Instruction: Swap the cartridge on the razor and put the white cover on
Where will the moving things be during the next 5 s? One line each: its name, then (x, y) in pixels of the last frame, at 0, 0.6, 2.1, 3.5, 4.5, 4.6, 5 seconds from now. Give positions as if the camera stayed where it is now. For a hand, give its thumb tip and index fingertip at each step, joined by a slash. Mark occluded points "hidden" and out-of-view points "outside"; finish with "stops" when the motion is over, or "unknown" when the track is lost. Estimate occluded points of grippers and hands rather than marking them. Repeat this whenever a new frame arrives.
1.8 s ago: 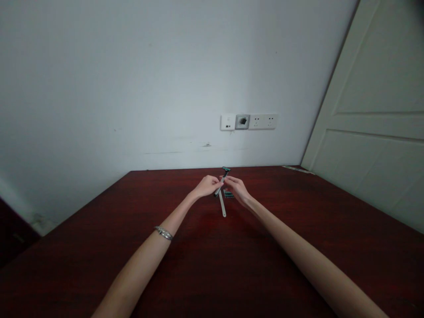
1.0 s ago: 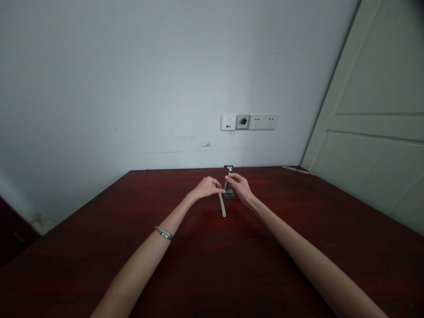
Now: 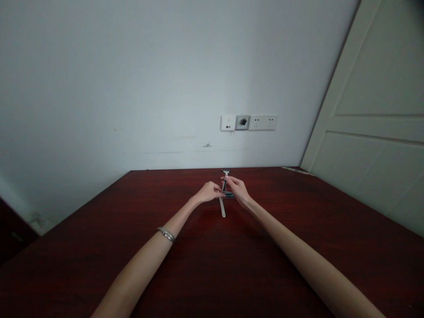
gray and black razor handle: (225, 184) (230, 187) (223, 198) stops
dark razor blade cartridge: (226, 170) (226, 170) (218, 181) (216, 180) (216, 181) (217, 179) (218, 177)
left hand: (226, 196)/(223, 197) (213, 165)/(218, 172) (211, 172)/(226, 176) (217, 180)/(214, 186) (218, 181)/(216, 185) stops
right hand: (227, 177)/(221, 179) (229, 174)/(225, 180) (218, 182)/(219, 194) (219, 184)/(214, 190) (218, 185)/(214, 190) (218, 186)/(214, 188) (218, 187)/(215, 186)

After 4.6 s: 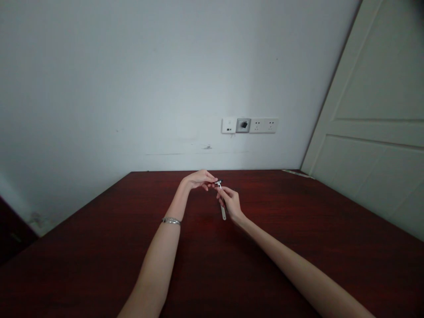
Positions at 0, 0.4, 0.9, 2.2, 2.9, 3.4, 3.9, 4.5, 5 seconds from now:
gray and black razor handle: (222, 198) (223, 198) (222, 195) (229, 193) (229, 187) (223, 180) (220, 182) (210, 174) (210, 175)
white cleaning toothbrush: (223, 211) (223, 211) (223, 211) (223, 211) (223, 211) (223, 211) (223, 211) (222, 205) (224, 198)
dark razor blade cartridge: (218, 181) (218, 179) (216, 175) (206, 193) stops
left hand: (220, 182)/(217, 186) (220, 181)/(217, 185) (215, 176)/(212, 181) (205, 194)/(206, 193) (218, 172)/(217, 173) (221, 192)/(223, 186) (224, 191)/(223, 191) (213, 182)/(213, 182) (213, 184)/(213, 179)
right hand: (219, 188)/(215, 191) (219, 190)/(216, 189) (219, 190)/(215, 187) (225, 186)/(222, 184) (227, 178)/(224, 175) (221, 174)/(223, 172) (221, 178)/(222, 173) (219, 202)/(224, 199) (223, 197)/(221, 191)

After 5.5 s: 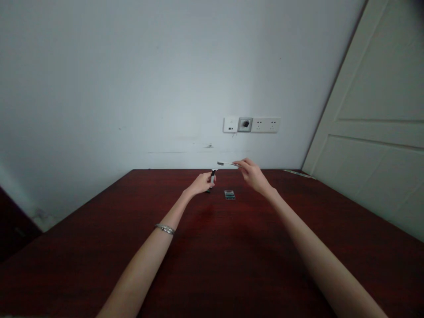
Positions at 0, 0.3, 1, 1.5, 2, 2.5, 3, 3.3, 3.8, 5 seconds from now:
left hand: (214, 185)/(215, 182) (217, 188)/(216, 185) (216, 187)/(216, 185) (216, 186)/(215, 185) (215, 186)/(215, 184) (215, 185)/(214, 184) (213, 185)/(213, 185) (213, 186)/(212, 185) (214, 187)/(214, 187) (220, 193)/(217, 189)

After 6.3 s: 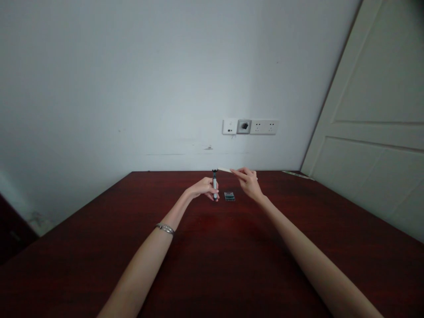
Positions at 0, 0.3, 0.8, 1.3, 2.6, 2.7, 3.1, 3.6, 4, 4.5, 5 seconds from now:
white cleaning toothbrush: (237, 173) (234, 174) (234, 171) (236, 172) (233, 180) (232, 184) (226, 196) (223, 190) (222, 190) (221, 188) (217, 192)
right hand: (237, 176)/(229, 170) (234, 176)/(227, 169) (235, 174)/(227, 168) (236, 174)/(228, 168) (229, 172)/(228, 173) (228, 173)/(226, 176) (222, 183)/(219, 189) (220, 180)/(218, 186) (220, 180)/(217, 187) (219, 178)/(217, 185) (216, 181)/(213, 188)

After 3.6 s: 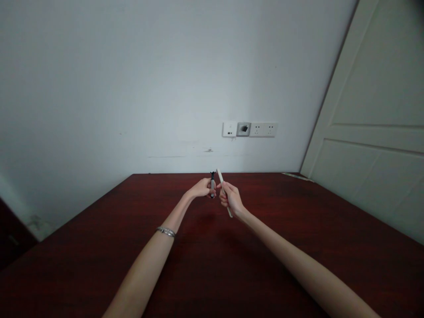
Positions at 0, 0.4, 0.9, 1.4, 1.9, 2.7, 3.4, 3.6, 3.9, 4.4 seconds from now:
white cleaning toothbrush: (225, 193) (224, 193) (222, 191) (219, 195) (219, 197) (217, 197) (236, 176) stops
right hand: (222, 183)/(220, 188) (222, 183)/(219, 189) (221, 181)/(219, 188) (217, 184)/(215, 191) (218, 184)/(216, 191) (215, 187)/(213, 194) (227, 171)/(233, 182) stops

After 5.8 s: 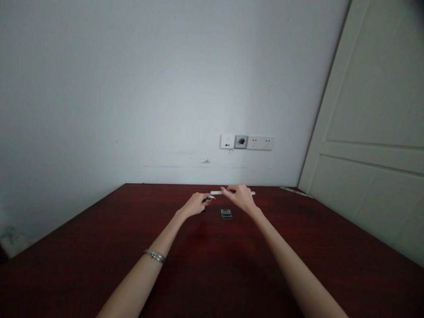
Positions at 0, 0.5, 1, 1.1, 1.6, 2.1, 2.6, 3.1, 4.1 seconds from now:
white cleaning toothbrush: (233, 193) (233, 189) (234, 190) (230, 191) (232, 196) (228, 203) stops
left hand: (208, 203)/(209, 205) (213, 207)/(211, 203) (216, 211)/(212, 207) (216, 211)/(213, 207) (213, 208)/(210, 205) stops
right hand: (222, 189)/(227, 197) (223, 186)/(227, 194) (222, 187)/(228, 193) (220, 188)/(225, 193) (224, 185)/(224, 192) (217, 192)/(217, 195) (218, 191)/(218, 195) stops

